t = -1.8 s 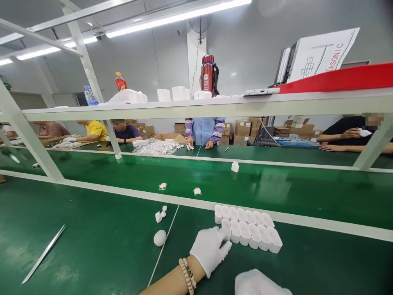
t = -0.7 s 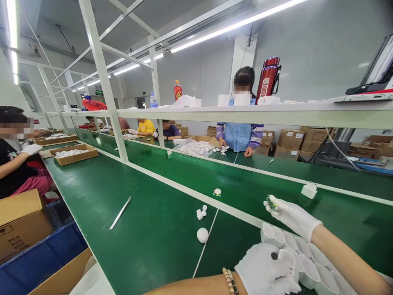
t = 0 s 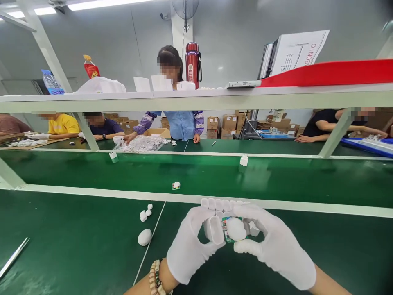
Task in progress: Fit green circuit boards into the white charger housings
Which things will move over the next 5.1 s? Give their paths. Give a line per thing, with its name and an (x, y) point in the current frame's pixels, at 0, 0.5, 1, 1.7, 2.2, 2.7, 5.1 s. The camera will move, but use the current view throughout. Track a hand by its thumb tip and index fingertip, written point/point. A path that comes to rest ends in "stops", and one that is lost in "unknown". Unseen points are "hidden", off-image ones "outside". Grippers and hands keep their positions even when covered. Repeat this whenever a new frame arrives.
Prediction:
white charger housing: (214, 230) (215, 236) (214, 234) (222, 255) (225, 265) (222, 251) (271, 192)
white charger housing: (204, 203) (204, 203) (204, 203) (204, 203) (204, 203) (204, 203) (215, 242)
green circuit board with white pad: (234, 229) (227, 236) (221, 233) (222, 254) (225, 265) (223, 251) hidden
green circuit board with white pad: (176, 185) (176, 185) (176, 185) (176, 185) (176, 185) (176, 185) (222, 246)
left hand: (219, 236)/(218, 217) (215, 239)/(221, 223) (218, 241)/(220, 223) (230, 267)/(223, 263) (241, 293)/(225, 278) (233, 256)/(233, 254) (116, 234)/(116, 218)
right hand: (234, 243)/(228, 214) (230, 247)/(232, 247) (225, 250)/(225, 243) (225, 240)/(226, 251) (226, 258)/(228, 251) (219, 254)/(216, 246) (230, 257)/(227, 241)

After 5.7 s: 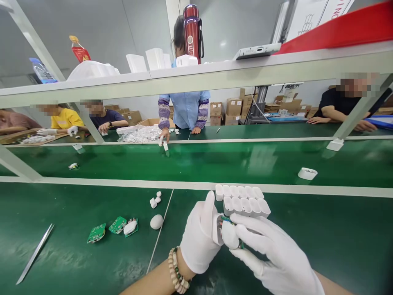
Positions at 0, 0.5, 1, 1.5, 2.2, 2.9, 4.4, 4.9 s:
white charger housing: (217, 229) (219, 229) (218, 231) (226, 246) (228, 256) (228, 253) (251, 170) (251, 170)
white charger housing: (219, 192) (219, 192) (219, 192) (219, 192) (219, 192) (219, 192) hidden (207, 199)
green circuit board with white pad: (229, 234) (228, 232) (226, 235) (237, 247) (239, 255) (243, 255) hidden hidden
left hand: (217, 217)/(210, 192) (220, 220)/(213, 195) (229, 225)/(220, 191) (246, 260)/(230, 196) (253, 287)/(233, 205) (261, 292)/(239, 207) unknown
right hand: (237, 239)/(230, 236) (232, 241)/(229, 239) (231, 251)/(221, 234) (239, 231)/(233, 243) (233, 242)/(235, 255) (235, 245)/(236, 253) unknown

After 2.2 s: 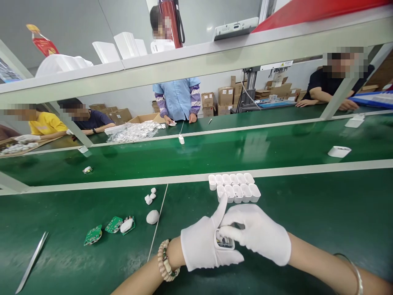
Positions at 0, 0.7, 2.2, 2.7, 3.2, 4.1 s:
white charger housing: (224, 240) (227, 240) (301, 153) stops
white charger housing: (212, 181) (212, 181) hidden (191, 195) (201, 199) (208, 208)
green circuit board with white pad: (127, 225) (127, 225) hidden hidden (229, 198) (224, 210)

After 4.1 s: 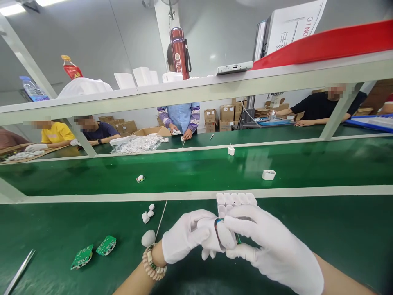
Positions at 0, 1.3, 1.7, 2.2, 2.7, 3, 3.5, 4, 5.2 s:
white charger housing: (209, 234) (221, 259) (224, 252) (228, 179) (210, 194) stops
white charger housing: (222, 211) (222, 211) (222, 211) (222, 211) (210, 235) (215, 240) (202, 231) (200, 249) (201, 250)
green circuit board with white pad: (225, 234) (224, 258) (224, 250) hidden hidden hidden hidden hidden hidden
green circuit board with white pad: (140, 178) (140, 178) (140, 178) (140, 178) (140, 178) (148, 185) (177, 227) (188, 256) (194, 253)
left hand: (210, 230)/(220, 227) (243, 291)/(220, 272) (242, 276)/(230, 263) (218, 235)/(220, 214) (221, 251)/(219, 245) (218, 252)/(214, 225) (196, 226)/(196, 209) (198, 238)/(195, 217) (204, 246)/(194, 216)
right hand: (231, 248)/(235, 249) (224, 247)/(229, 265) (223, 235)/(223, 249) (225, 181)/(226, 180) (184, 176)/(184, 172) (166, 177)/(167, 175) (211, 220)/(203, 202) (216, 258)/(208, 239) (216, 264)/(203, 250)

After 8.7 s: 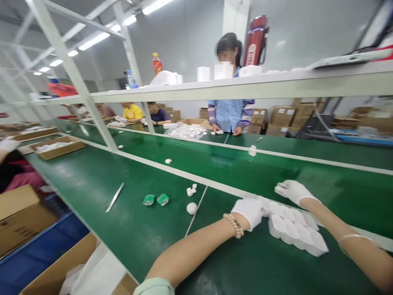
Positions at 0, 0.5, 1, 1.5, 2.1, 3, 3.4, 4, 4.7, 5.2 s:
white charger housing: (280, 213) (285, 195) stops
white charger housing: (264, 206) (248, 212) (227, 220) (246, 216) (252, 230) (258, 226) (256, 230) (262, 254) (275, 236) (309, 179)
green circuit board with white pad: (163, 199) (167, 192) (173, 183) (265, 220) (256, 244) (249, 253) (243, 252) (250, 272) (252, 249) hidden

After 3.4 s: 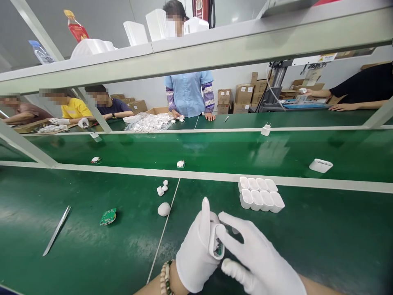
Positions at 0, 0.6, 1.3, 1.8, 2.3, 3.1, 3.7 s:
white charger housing: (216, 242) (230, 258) (238, 239) (269, 154) (271, 163) stops
white charger housing: (246, 198) (246, 198) (246, 198) (244, 200) (205, 211) (201, 224) (203, 227)
green circuit board with white pad: (219, 244) (228, 259) (227, 235) hidden hidden hidden hidden
green circuit board with white pad: (181, 164) (181, 164) (181, 164) (181, 164) (191, 186) (208, 225) (208, 227)
left hand: (225, 236)/(220, 209) outside/(223, 208) (233, 243)/(213, 192) (248, 208)/(246, 201) (210, 215)/(207, 197) (200, 212)/(202, 199) (202, 213)/(201, 199)
right hand: (225, 256)/(217, 231) (231, 242)/(232, 256) (234, 243)/(229, 237) (247, 160)/(250, 158) unknown

